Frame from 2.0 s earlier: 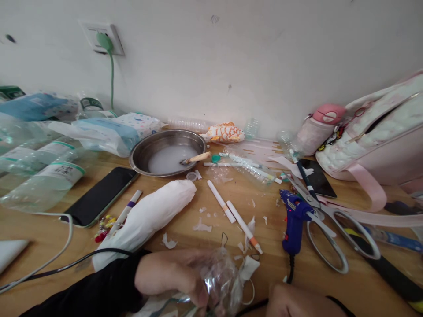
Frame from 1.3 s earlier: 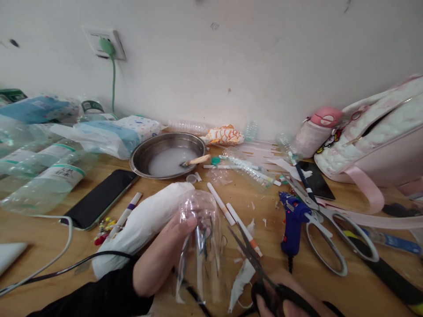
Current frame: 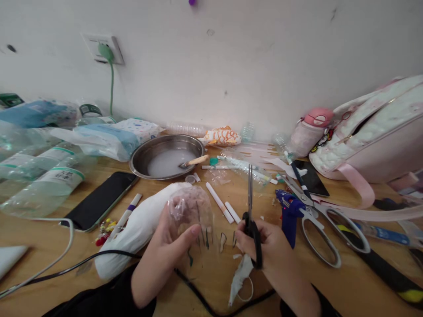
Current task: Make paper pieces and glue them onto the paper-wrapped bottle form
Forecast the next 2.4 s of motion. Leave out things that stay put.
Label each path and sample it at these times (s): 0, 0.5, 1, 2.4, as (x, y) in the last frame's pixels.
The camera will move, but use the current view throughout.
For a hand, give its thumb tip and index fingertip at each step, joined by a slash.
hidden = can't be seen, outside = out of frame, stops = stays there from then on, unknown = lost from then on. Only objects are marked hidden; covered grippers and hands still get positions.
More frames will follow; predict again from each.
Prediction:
clear plastic bottle piece: (192, 225) (171, 216) (175, 211) (171, 211)
black-handled scissors: (250, 220) (259, 217) (263, 218) (229, 229)
left hand: (198, 220)/(191, 196) (164, 213)/(164, 191) (174, 209)/(171, 190) (180, 214)/(167, 192)
right hand: (233, 237)/(236, 241) (243, 225)/(241, 228) (245, 229)/(249, 230) (235, 238)/(232, 237)

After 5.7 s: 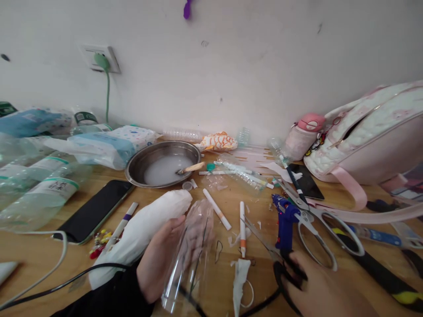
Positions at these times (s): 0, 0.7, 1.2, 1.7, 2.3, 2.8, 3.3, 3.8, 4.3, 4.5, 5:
clear plastic bottle piece: (190, 255) (193, 252) (195, 253) (197, 255) (209, 251) (208, 242) (207, 239) (207, 235) (203, 227) (201, 225) (202, 224)
black-handled scissors: (275, 256) (239, 218) (239, 218) (239, 218) (239, 218) (239, 218) (239, 218) (239, 218) (253, 238) (254, 236) (253, 233)
left hand: (189, 217)/(206, 215) (198, 225)/(201, 205) (200, 226)/(201, 209) (200, 230)/(201, 210) (207, 251)/(214, 259) (216, 251)/(220, 260) (216, 254)/(225, 244) (215, 252)/(211, 251) (213, 240)/(204, 251) (208, 234)/(204, 253) (217, 249)/(212, 254)
right hand: (283, 273)/(281, 272) (231, 248)/(222, 250) (228, 273)/(226, 279) (209, 266)/(207, 268) (218, 267)/(216, 264) (212, 266)/(210, 266) (211, 248)/(209, 253) (234, 239)/(244, 248) (258, 250)/(260, 245) (258, 247)/(262, 254) (236, 246)/(240, 253)

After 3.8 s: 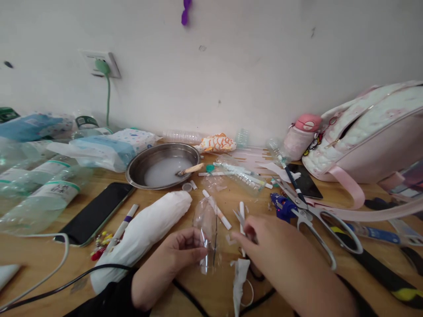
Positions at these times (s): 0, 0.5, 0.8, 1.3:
clear plastic bottle piece: (207, 234) (203, 227) (201, 225) (201, 223)
black-handled scissors: (243, 225) (253, 237) (254, 236) (253, 232)
left hand: (215, 250)/(210, 250) (213, 239)/(204, 250) (208, 233)/(204, 252) (217, 248)/(212, 252)
right hand: (234, 237)/(243, 247) (258, 249)/(259, 244) (258, 247)/(262, 253) (235, 245)/(240, 252)

